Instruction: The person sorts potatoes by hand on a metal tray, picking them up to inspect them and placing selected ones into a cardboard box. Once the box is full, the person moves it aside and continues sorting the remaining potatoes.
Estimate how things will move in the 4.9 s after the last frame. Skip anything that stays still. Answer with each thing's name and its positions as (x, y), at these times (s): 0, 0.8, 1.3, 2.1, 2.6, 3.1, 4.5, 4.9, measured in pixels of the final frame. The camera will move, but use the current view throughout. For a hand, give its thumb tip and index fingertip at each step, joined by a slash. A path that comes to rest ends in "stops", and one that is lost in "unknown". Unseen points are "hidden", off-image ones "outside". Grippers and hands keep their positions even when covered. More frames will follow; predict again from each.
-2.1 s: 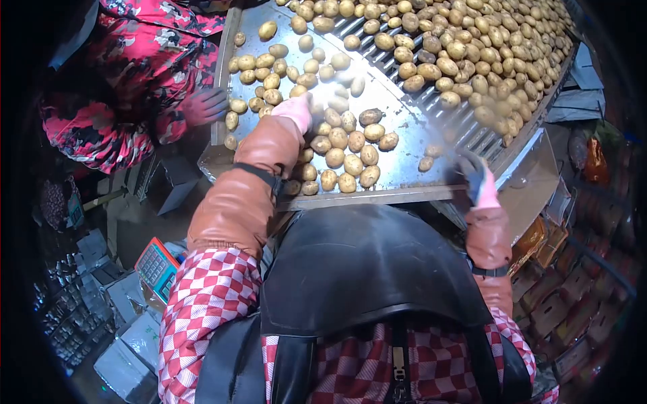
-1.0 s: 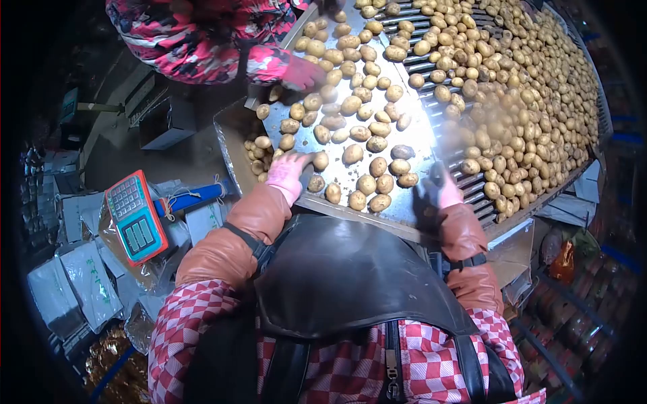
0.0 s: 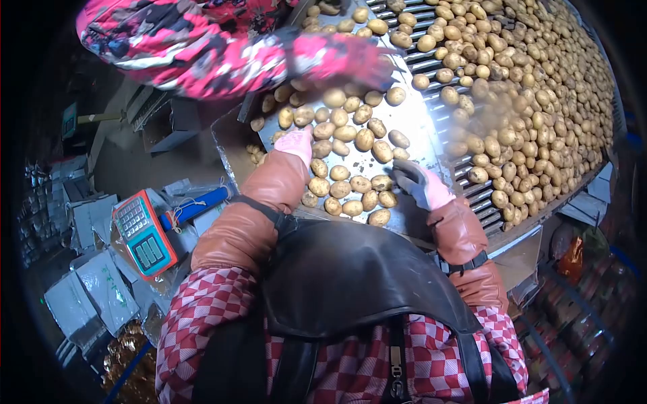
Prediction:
handful of small potatoes: hidden (435, 192) (429, 208) (419, 232) (428, 245) (521, 291) hidden hidden
left hand: (306, 140)/(311, 127) (352, 186)/(367, 168) (304, 109)/(297, 96) (373, 134)/(369, 119) (393, 184)/(394, 176) (391, 154)/(401, 141) (338, 152)/(334, 120) (343, 201)/(352, 174)
right hand: (401, 179)/(397, 165) (445, 168)/(425, 171) (427, 186)/(429, 171) (423, 213)/(414, 202) (438, 239)/(427, 226) (523, 297)/(524, 289) (472, 245)/(480, 233) (400, 210)/(409, 187)

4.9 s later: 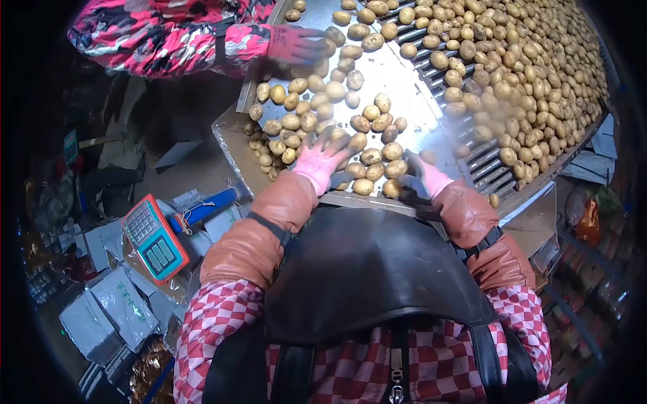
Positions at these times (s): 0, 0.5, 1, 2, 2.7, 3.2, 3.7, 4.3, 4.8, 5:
handful of yellow potatoes: hidden (409, 156) (415, 157) (447, 141) (435, 179) (491, 244) hidden hidden hidden hidden
handful of small potatoes: hidden hidden hidden hidden hidden hidden hidden hidden (460, 177) (430, 186)
left hand: (350, 175)/(356, 147) (369, 131)/(374, 109) (327, 67)/(307, 48) (318, 139)/(319, 124) (377, 104)/(375, 91) (356, 115)/(359, 99) (359, 165)/(366, 146) (348, 160)/(354, 148) (390, 190)/(397, 186) (386, 194)/(391, 187)
right hand: (408, 177)/(414, 155) (422, 158)/(414, 148) (421, 165)/(424, 151) (453, 133)/(441, 128) (437, 181)/(430, 165) (504, 229)/(506, 223) (451, 195)/(454, 186) (413, 160)/(410, 153) (457, 172)/(446, 161) (424, 191)/(428, 185)

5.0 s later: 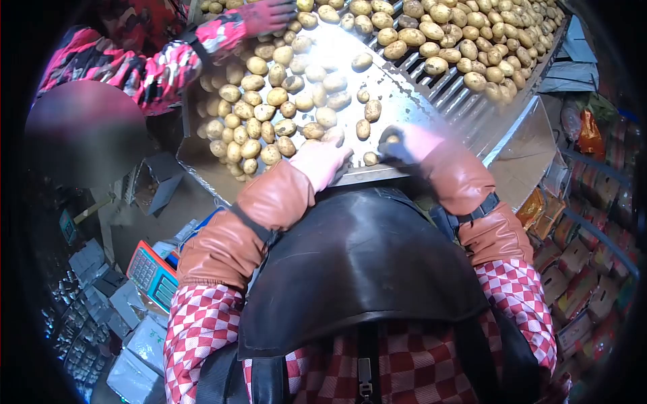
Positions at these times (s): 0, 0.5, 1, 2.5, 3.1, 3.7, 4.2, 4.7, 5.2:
handful of small potatoes: (393, 140) (381, 149) (411, 141) hidden hidden hidden hidden hidden hidden
left hand: (347, 164)/(350, 155) (323, 150)/(314, 141) (372, 93)/(373, 85) (306, 143)/(303, 123) (294, 161)/(290, 136) (281, 143)/(279, 120) (292, 103)/(278, 82) (293, 152)/(291, 133) (269, 61)/(285, 53)
right hand: (387, 147)/(392, 141) (381, 139)/(373, 149) (432, 126)/(403, 120) (452, 131)/(436, 121) (344, 129)/(330, 113) (374, 100)/(365, 87) (373, 112)/(368, 94) (339, 68)/(338, 60) (388, 80)/(376, 76)

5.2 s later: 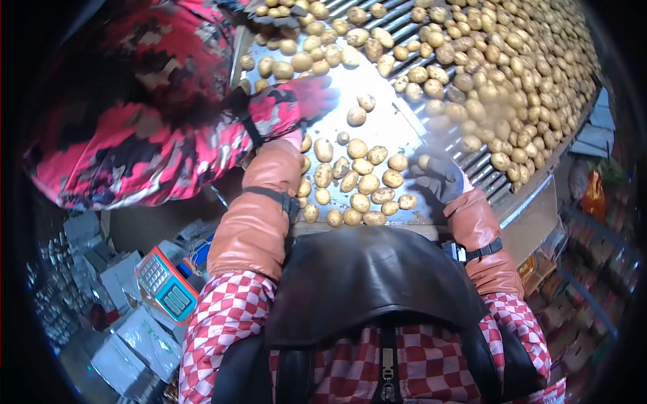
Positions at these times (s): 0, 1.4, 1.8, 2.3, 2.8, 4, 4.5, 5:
handful of small potatoes: (424, 164) hidden (426, 205) (518, 274) hidden hidden hidden hidden
left hand: (315, 102)/(331, 96) (315, 108)/(309, 98) (373, 175)/(383, 155) (348, 188)/(355, 165) (367, 207)/(378, 183) (303, 74)/(280, 53) (319, 197)/(318, 175) (317, 131)/(310, 115)
right hand: (429, 160)/(418, 151) (409, 183)/(398, 179) (429, 205)/(424, 188) (533, 276)/(528, 267) (505, 287)/(499, 273) (394, 174)/(387, 159) (391, 139)/(385, 123) (376, 183)/(371, 168)

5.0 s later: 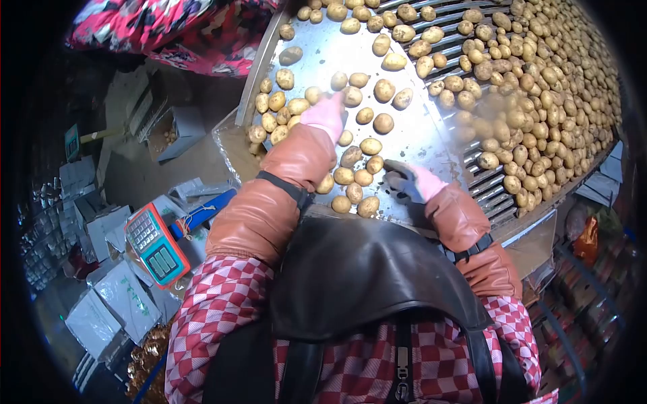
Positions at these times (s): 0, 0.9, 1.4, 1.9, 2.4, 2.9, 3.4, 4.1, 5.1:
oval yellow potato: hidden hidden hidden hidden hidden hidden (408, 181) (425, 184) hidden
left hand: (346, 114)/(341, 96) (306, 115)/(293, 95) (297, 155)/(299, 140) (285, 176)/(291, 158) (321, 142)/(317, 123) (363, 163)/(371, 145) (324, 114)/(317, 88) (363, 198)/(362, 181) (360, 206)/(378, 187)
right hand: (394, 178)/(391, 162) (520, 253)/(522, 250) (474, 205)/(476, 193) (389, 192)/(403, 174) (389, 193)/(390, 172) (466, 220)/(466, 212) (519, 259)/(517, 251) (471, 194)/(441, 180) (487, 220)/(488, 208)

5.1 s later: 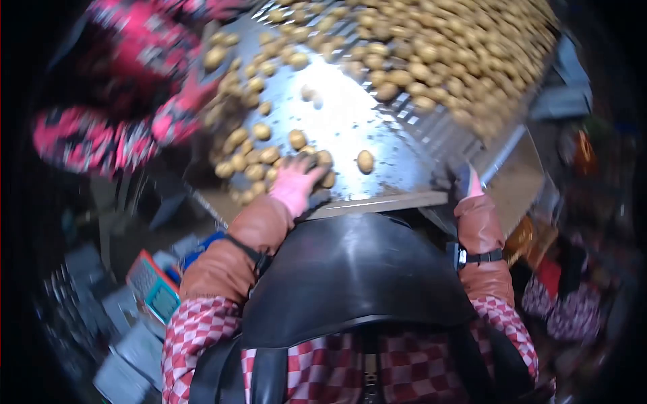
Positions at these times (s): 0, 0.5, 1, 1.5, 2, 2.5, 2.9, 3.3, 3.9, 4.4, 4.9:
round tan potato: hidden hidden hidden hidden hidden hidden hidden hidden hidden (386, 159) (418, 189)
left hand: (315, 195)/(323, 171) (293, 192)/(293, 170) (293, 161)/(301, 139) (259, 149)/(250, 137) (255, 153)/(246, 138) (269, 144)/(259, 129) (263, 175)/(249, 156) (259, 172)/(251, 156) (299, 103)/(293, 91) (331, 132)/(320, 118) (384, 137)/(397, 124)
right hand: (449, 162)/(447, 153) (338, 170)/(345, 146) (357, 152)/(356, 141) (373, 148)/(373, 144) (368, 145)/(365, 141) (401, 94)/(402, 83) (427, 71)/(431, 64) (382, 78)/(379, 72) (376, 122)/(371, 118) (383, 145)/(377, 138) (445, 161)/(418, 147)

